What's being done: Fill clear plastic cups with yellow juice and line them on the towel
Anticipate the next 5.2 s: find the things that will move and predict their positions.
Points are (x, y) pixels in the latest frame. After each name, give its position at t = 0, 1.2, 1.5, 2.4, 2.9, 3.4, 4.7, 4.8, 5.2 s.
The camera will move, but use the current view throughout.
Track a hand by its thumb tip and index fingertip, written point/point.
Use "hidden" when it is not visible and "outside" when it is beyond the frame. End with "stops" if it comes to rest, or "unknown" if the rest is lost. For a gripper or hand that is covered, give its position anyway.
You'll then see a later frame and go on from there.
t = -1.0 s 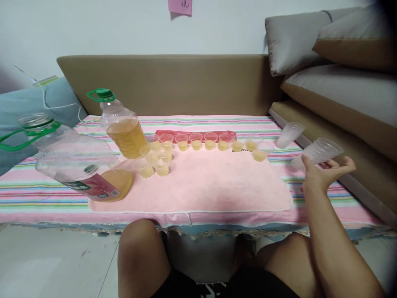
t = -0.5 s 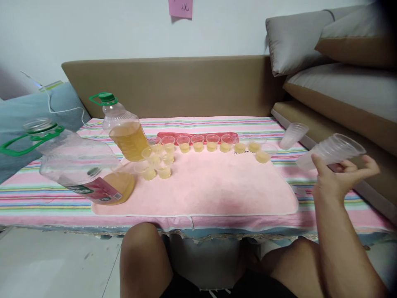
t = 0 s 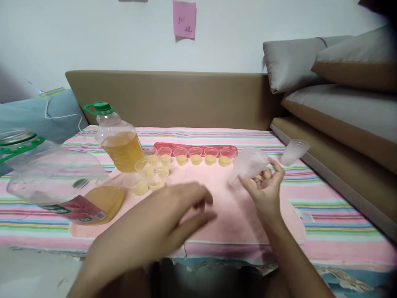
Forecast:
stack of clear plastic cups: (247, 166) (209, 171) (209, 172) (208, 173) (207, 175) (208, 174) (316, 172) (314, 172) (306, 172)
single clear plastic cup: hidden hidden hidden hidden (209, 172) (210, 172) (206, 182) (207, 181) (207, 185)
left hand: (214, 193)/(203, 186) (218, 181)/(192, 162) (219, 183)/(192, 162) (217, 180)/(191, 162) (213, 178)/(189, 161) (215, 179)/(190, 161) (210, 186)/(194, 175) stops
right hand: (241, 178)/(269, 161) (208, 188)/(229, 167) (207, 189)/(229, 167) (208, 189)/(227, 167) (208, 189)/(226, 168) (208, 188)/(225, 169) (305, 173)/(356, 183) (303, 176)/(350, 180) (296, 182)/(337, 180)

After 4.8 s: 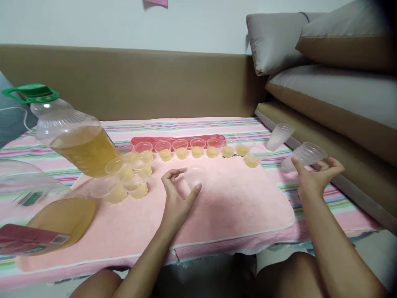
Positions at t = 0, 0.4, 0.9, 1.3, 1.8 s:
stack of clear plastic cups: (304, 157) (295, 157) stops
single clear plastic cup: (194, 179) (194, 182) (187, 188) (187, 190) (194, 183)
left hand: (198, 184)/(179, 174) (197, 186)/(178, 175) (201, 194)/(176, 174) (194, 195)/(172, 177) (201, 190)/(180, 173)
right hand: (286, 161)/(328, 160) (280, 167)/(316, 161) unknown

